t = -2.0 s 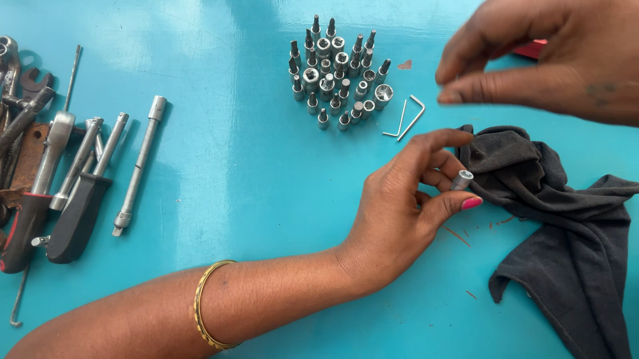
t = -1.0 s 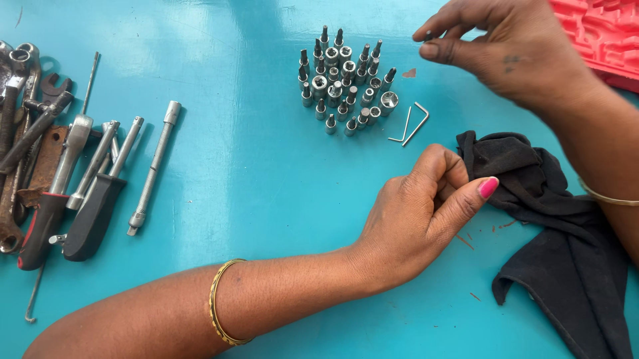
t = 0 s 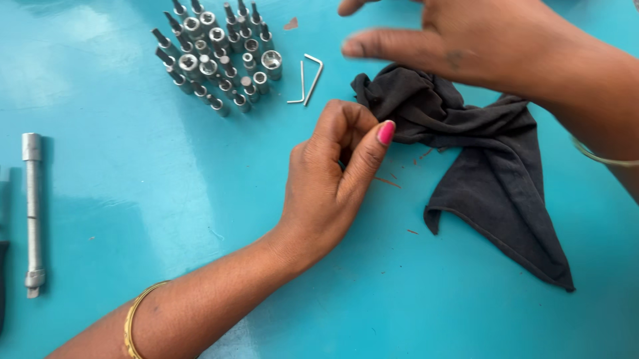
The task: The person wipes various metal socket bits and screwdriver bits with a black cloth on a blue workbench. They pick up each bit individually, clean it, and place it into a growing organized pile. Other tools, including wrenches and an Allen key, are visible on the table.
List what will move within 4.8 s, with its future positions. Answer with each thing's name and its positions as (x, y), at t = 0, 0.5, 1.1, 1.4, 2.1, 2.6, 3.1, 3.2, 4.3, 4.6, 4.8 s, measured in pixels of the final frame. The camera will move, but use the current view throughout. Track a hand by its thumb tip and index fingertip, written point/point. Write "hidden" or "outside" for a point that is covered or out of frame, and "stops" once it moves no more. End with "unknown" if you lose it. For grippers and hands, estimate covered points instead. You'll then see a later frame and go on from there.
black cloth: (484, 160) (499, 133) (555, 169) (512, 181) (384, 106) stops
socket bit with dark tip: hidden (450, 145) (450, 145) (450, 145) (317, 87) outside (187, 13) (176, 15) stops
short chrome socket: hidden hidden (441, 195) (441, 195) hidden hidden hidden hidden outside (212, 7) (211, 19)
left hand: (388, 129)/(372, 140) (384, 137)/(373, 143) (391, 166)/(380, 158) (397, 220)/(450, 196) (383, 222)/(386, 212) (386, 229)/(387, 221) (386, 230)/(393, 221) (384, 230)/(395, 212) (357, 178)/(349, 158) (362, 190)/(361, 169) (362, 190)/(363, 172)
right hand: (379, 75)/(377, 16) (527, 51)/(498, 47) (531, 139)/(536, 106) (479, 120)/(468, 89) (353, 93)/(339, 72) outside (240, 3)/outside outside outside (253, 3)/outside (253, 13)/outside

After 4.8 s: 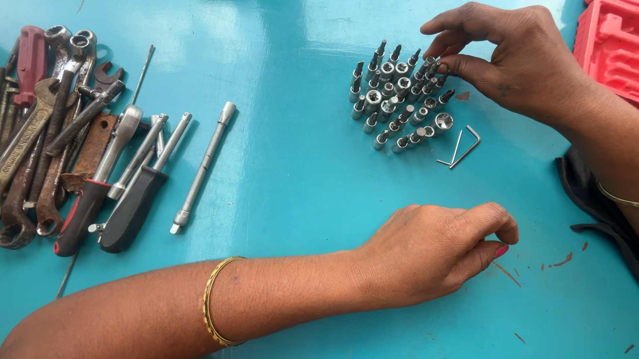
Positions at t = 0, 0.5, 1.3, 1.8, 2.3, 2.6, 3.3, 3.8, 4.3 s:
wide chrome socket: (442, 123) (442, 123) (442, 123) (442, 123) (442, 123) (442, 123) (436, 120) (452, 125) (466, 128)
left hand: (502, 254)/(507, 237) (434, 107)/(437, 91) (361, 58)/(349, 41) (367, 60)/(354, 40) (373, 61)/(362, 42) (376, 61)/(366, 44) (382, 66)/(375, 42) (372, 56)/(367, 42) (359, 55)/(361, 36)
right hand: (443, 61)/(432, 26) (482, 111)/(482, 88) (460, 155)/(427, 114) (465, 136)/(438, 108) (467, 131)/(436, 108) (469, 129)/(450, 103) (446, 136)/(450, 106) (455, 148)/(454, 122) (472, 132)/(474, 111)

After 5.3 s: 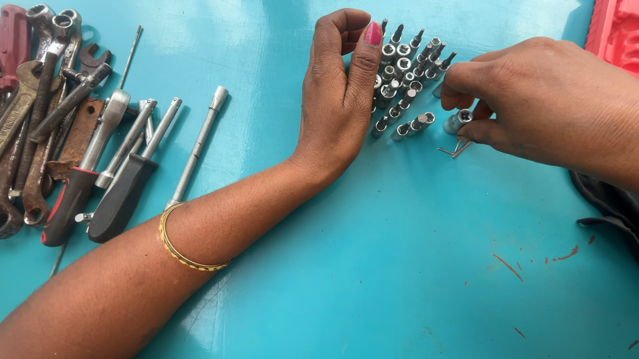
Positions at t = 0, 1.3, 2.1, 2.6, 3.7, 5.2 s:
wide chrome socket: (458, 121) (432, 78) stops
flat-topped hex socket bit: (418, 123) (418, 123) (418, 123) (424, 119) (424, 111) (428, 110)
left hand: (372, 47)/(368, 29) (380, 45)/(373, 32) (382, 44)/(374, 32) stops
right hand: (464, 130)/(461, 101) (448, 123)/(446, 102) (435, 115)/(439, 89) (435, 133)/(432, 111) (442, 122)/(447, 98) (447, 120)/(447, 104)

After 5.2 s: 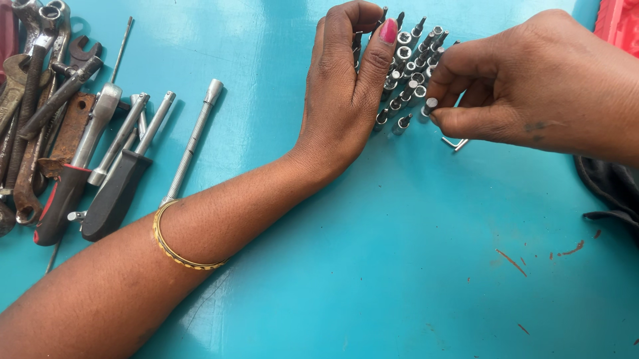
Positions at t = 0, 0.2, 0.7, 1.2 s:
right hand: (448, 118)/(448, 101) (443, 117)/(438, 95) (474, 78)/(484, 62) (457, 94)/(466, 77)

